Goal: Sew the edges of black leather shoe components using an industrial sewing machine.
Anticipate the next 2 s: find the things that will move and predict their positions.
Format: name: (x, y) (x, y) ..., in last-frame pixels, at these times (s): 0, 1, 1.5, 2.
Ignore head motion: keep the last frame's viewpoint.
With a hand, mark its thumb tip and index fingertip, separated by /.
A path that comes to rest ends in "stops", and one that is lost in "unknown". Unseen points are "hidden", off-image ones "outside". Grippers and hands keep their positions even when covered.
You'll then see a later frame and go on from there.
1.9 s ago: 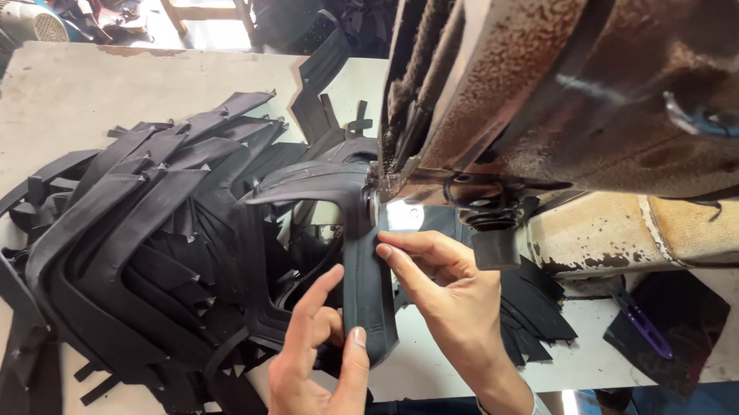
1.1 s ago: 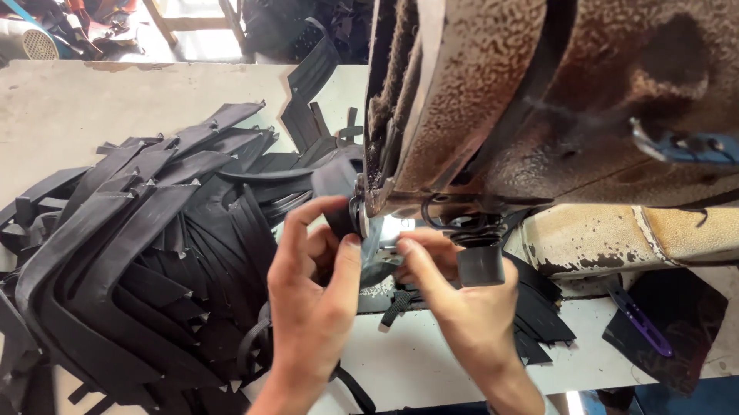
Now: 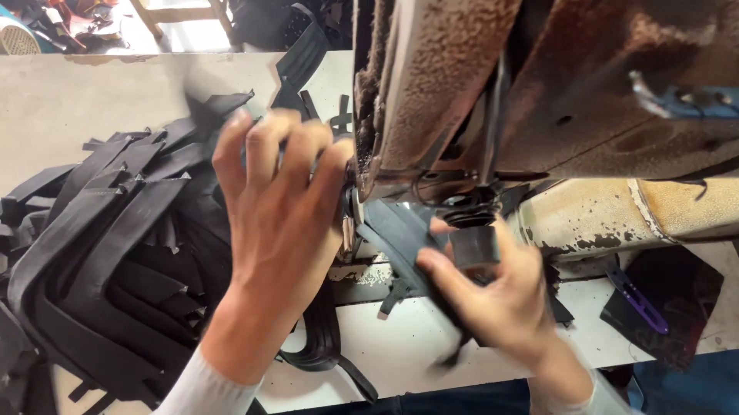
black leather shoe piece: (410, 254) (369, 304) (363, 287) (357, 230)
left hand: (339, 180)/(346, 140) (346, 273)/(330, 216) (340, 325)/(330, 272) (344, 276)/(334, 233)
right hand: (424, 255)/(438, 229) (395, 352)/(396, 335) (397, 333)/(396, 311) (406, 259)/(400, 237)

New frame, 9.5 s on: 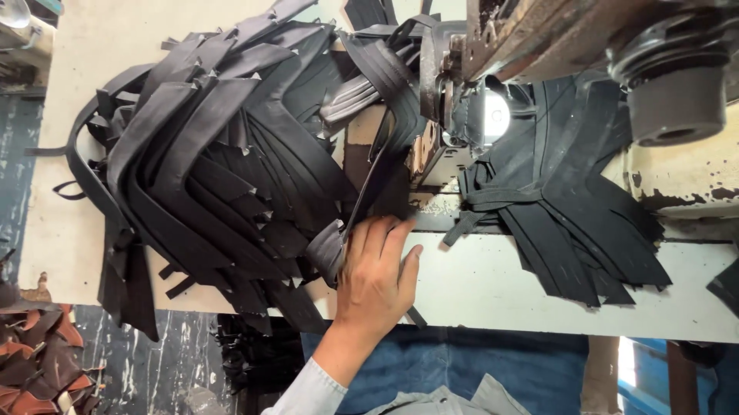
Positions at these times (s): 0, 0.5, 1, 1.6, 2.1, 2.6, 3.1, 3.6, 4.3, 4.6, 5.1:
black leather shoe piece: (543, 194) (543, 194) (543, 194) (540, 231) (443, 291) (426, 275) (421, 263) (426, 216) (443, 212) (421, 211) (426, 113)
left hand: (419, 250)/(413, 222) (421, 255)/(412, 226) (420, 254)/(414, 225) (408, 313)/(405, 280) (422, 279)/(424, 243) (408, 229)/(409, 183) (404, 283)/(388, 216) (411, 265)/(397, 199) (414, 213)/(387, 133) (399, 269)/(388, 198) (409, 197)/(400, 148)

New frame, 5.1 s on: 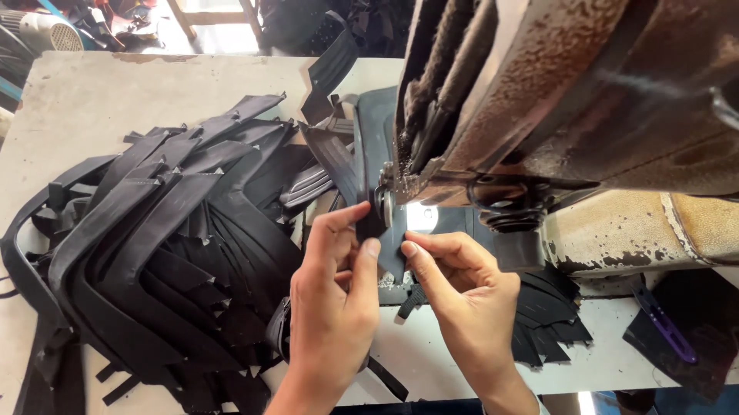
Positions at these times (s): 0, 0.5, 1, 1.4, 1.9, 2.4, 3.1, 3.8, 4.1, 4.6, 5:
black leather shoe piece: (381, 184) (379, 142) (365, 192) (391, 253) (384, 277) (383, 237) (376, 179) (376, 243) (382, 234) (378, 225) (381, 200)
left hand: (373, 245)/(363, 210) (377, 160)/(378, 125) (366, 218)/(373, 205) (371, 283)/(364, 222) (378, 347)/(349, 276) (372, 270)/(357, 208) (373, 200)/(374, 171) (369, 325)/(344, 261) (371, 333)/(349, 258) (368, 252)/(356, 198) (381, 218)/(370, 179)
right hand: (413, 252)/(410, 238) (455, 261)/(437, 251) (462, 296)/(444, 291) (434, 267)/(426, 240) (408, 256)/(402, 235) (408, 254)/(403, 237) (431, 249)/(416, 221) (406, 254)/(401, 233) (406, 252)/(400, 231) (409, 250)/(403, 232) (442, 232)/(433, 216)

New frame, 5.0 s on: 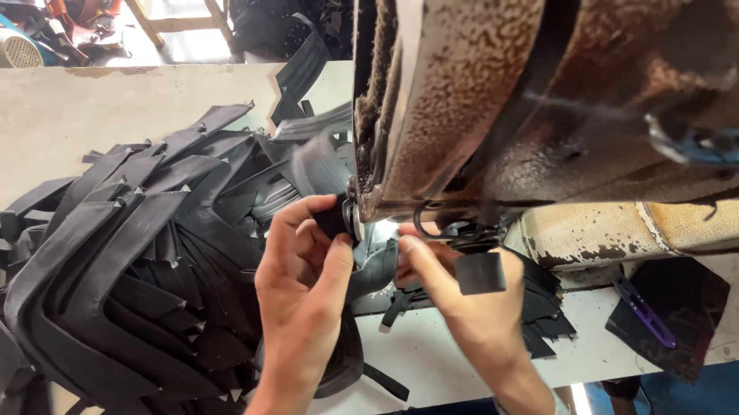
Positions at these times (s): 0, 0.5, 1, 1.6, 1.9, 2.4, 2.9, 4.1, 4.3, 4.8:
black leather shoe piece: (346, 219) (325, 178) (370, 255) (379, 295) (378, 302) (373, 317) (368, 291) (371, 296) (367, 276) (365, 223)
black leather shoe piece: (537, 305) (537, 305) (537, 305) (537, 305) (537, 305) (537, 305) (537, 305) (537, 305) (537, 305) (461, 277)
left hand: (346, 238)/(333, 199) (345, 232)/(335, 196) (351, 222)/(349, 187) (351, 272)/(338, 221) (350, 281)/(339, 231) (350, 332)/(337, 279) (348, 348)/(337, 297) (345, 339)/(337, 285) (344, 348)/(338, 287) (348, 267)/(346, 228)
right hand: (411, 247)/(402, 231) (409, 188)/(399, 163) (306, 138)/(301, 150) (374, 368)/(379, 365) (382, 382)/(389, 369) (402, 376)/(404, 354) (408, 336)/(403, 307) (382, 313)/(399, 255) (380, 311)/(396, 251) (465, 282)/(496, 260)

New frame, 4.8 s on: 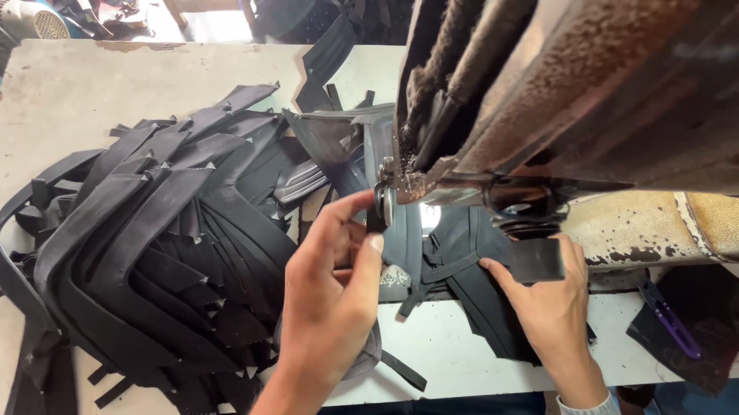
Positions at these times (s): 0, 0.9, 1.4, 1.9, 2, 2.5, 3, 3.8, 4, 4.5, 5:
black leather shoe piece: (483, 259) (391, 297) (386, 289) (387, 269) (389, 257) (405, 250) (380, 251) (374, 170) (366, 166) (353, 229) (376, 256)
left hand: (376, 241)/(374, 200) (385, 281)/(379, 241) (378, 248)/(367, 209) (373, 310)/(357, 260) (376, 296)/(360, 247) (368, 216)/(363, 176) (365, 313)/(351, 254) (372, 209)/(360, 176) (360, 171)/(359, 133) (359, 208)/(368, 192) (349, 293)/(345, 221)
right hand: (484, 265)/(517, 244) (396, 392)/(407, 372) (409, 359)/(412, 344) (433, 302)/(429, 278) (437, 285)/(431, 261) (428, 265)/(426, 228) (413, 250)/(408, 231) (427, 255)/(419, 242) (443, 277)/(429, 272) (481, 284)/(466, 277) (434, 276)/(425, 253)

